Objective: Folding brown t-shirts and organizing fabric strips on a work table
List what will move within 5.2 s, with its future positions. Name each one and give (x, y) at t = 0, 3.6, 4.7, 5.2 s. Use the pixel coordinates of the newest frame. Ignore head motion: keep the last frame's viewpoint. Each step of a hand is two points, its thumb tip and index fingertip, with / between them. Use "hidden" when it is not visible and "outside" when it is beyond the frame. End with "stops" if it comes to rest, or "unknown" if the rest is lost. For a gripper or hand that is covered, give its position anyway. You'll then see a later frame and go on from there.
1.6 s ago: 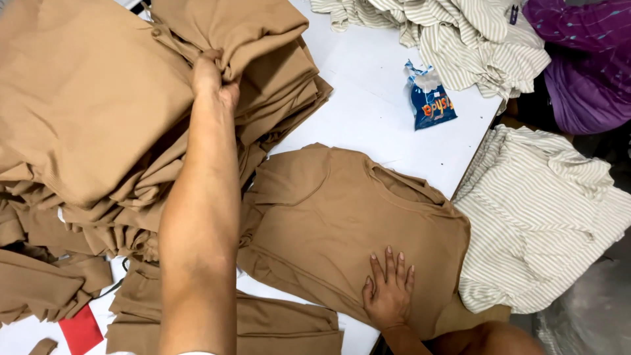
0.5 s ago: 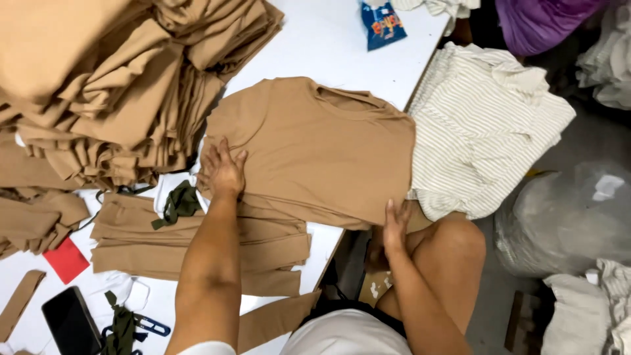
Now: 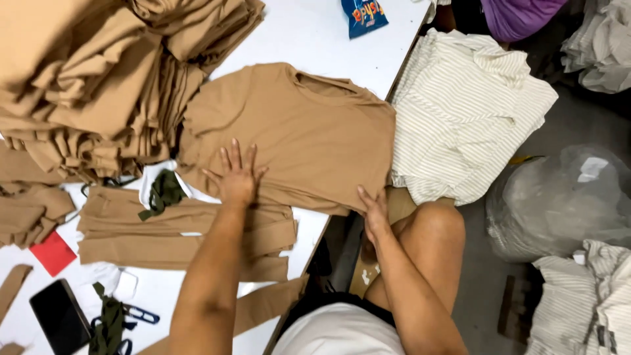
left hand: (264, 168)/(254, 146) (265, 163)/(261, 157) (240, 214)/(226, 203) (225, 238)/(211, 226)
right hand: (357, 182)/(373, 175) (435, 265)/(433, 255) (373, 194)/(386, 199) (282, 255)/(278, 238)

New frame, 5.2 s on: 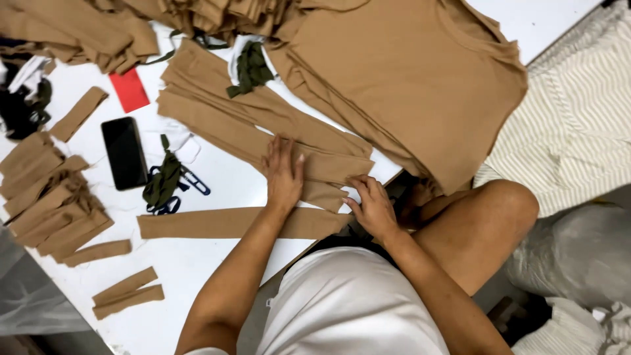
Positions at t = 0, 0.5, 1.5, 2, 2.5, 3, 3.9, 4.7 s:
brown t-shirt: (404, 79) (404, 79) (404, 79) (404, 79) (404, 79) (404, 79) (404, 79) (392, 69)
long brown fabric strip: (237, 223) (254, 229) (364, 64) (377, 87) stops
short brown fabric strips: (128, 293) (128, 293) (128, 293) (128, 293) (120, 302) (133, 293) (402, 64) (463, 60)
left hand: (302, 159)/(292, 141) (162, 235)/(144, 237) outside (249, 139)/(243, 129) (118, 302)/(109, 301) (116, 291)/(102, 292) (374, 45)/(357, 28) (356, 105)/(352, 95)
right hand: (347, 198)/(350, 181) (343, 226)/(344, 209) (502, 149)/(514, 140) (492, 153)/(510, 142) (517, 119)/(515, 128) (515, 126)/(513, 129) (470, 172)/(462, 176) (455, 178)/(453, 177)

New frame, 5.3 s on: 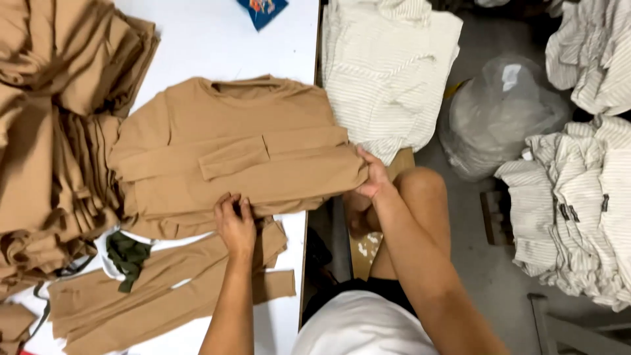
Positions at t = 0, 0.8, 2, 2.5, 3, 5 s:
brown t-shirt: (237, 153) (233, 154) (257, 175) (101, 204) outside hidden
left hand: (245, 200)/(237, 197) (245, 190)/(222, 178) (219, 202)/(228, 191) (5, 211)/outside outside unknown
right hand: (356, 148)/(344, 152) (343, 117)/(338, 110) (285, 153)/(275, 152) (283, 200)/(287, 168) (282, 202)/(288, 167) unknown

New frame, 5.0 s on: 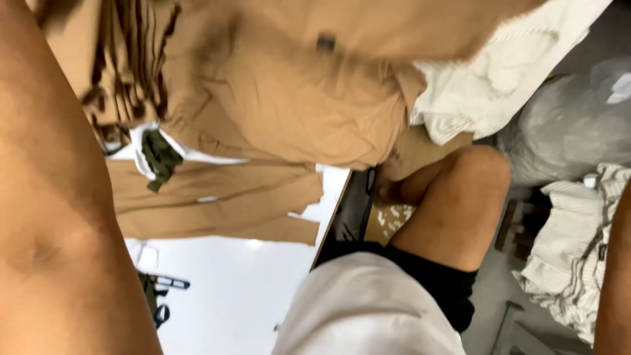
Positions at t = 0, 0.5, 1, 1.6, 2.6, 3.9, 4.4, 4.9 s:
brown t-shirt: hidden hidden outside (294, 89) stops
long brown fabric strip: hidden hidden hidden (212, 215) (238, 214) (283, 89) (295, 90) (295, 90)

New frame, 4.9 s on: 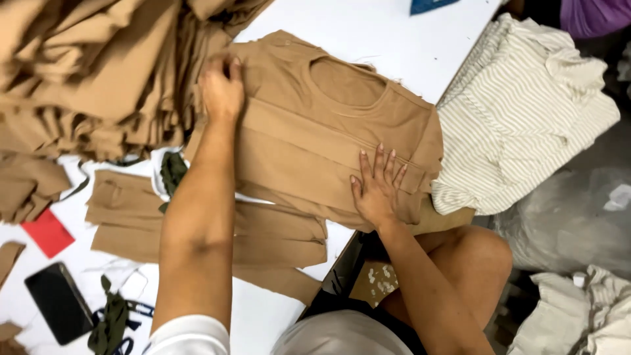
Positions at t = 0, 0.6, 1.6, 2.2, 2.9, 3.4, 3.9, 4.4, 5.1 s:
brown t-shirt: (315, 133) (333, 131) (333, 131) (333, 131) (333, 131) (333, 131) (333, 131) (333, 131) (341, 138)
short brown fabric strips: hidden outside outside outside outside outside outside (339, 147) (354, 161)
left hand: (235, 58)/(229, 53) (221, 287)/(217, 281) outside outside outside outside outside (306, 116)/(291, 106) (252, 171)/(237, 164)
right hand: (354, 179)/(363, 151) (359, 226)/(371, 193) (358, 234)/(379, 193) (359, 225)/(389, 183) (356, 224)/(387, 181) (354, 234)/(384, 188) (376, 215)/(391, 193) (411, 197)/(415, 200) (466, 223)/(462, 195)

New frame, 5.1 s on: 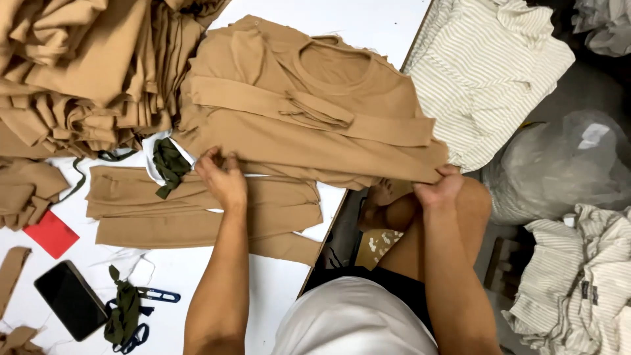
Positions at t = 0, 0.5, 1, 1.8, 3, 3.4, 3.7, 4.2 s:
brown t-shirt: (311, 108) (317, 115) (268, 108) (283, 118) hidden (34, 33) outside outside
left hand: (233, 153)/(217, 148) (229, 154)/(216, 157) (222, 158)/(216, 159) (246, 151)/(235, 148) unknown
right hand: (439, 171)/(432, 148) (456, 147)/(447, 119) (253, 151)/(256, 121) (316, 133)/(322, 108) (314, 174)/(331, 138) (317, 189)/(322, 167) (315, 190)/(332, 145) (310, 188)/(328, 143)

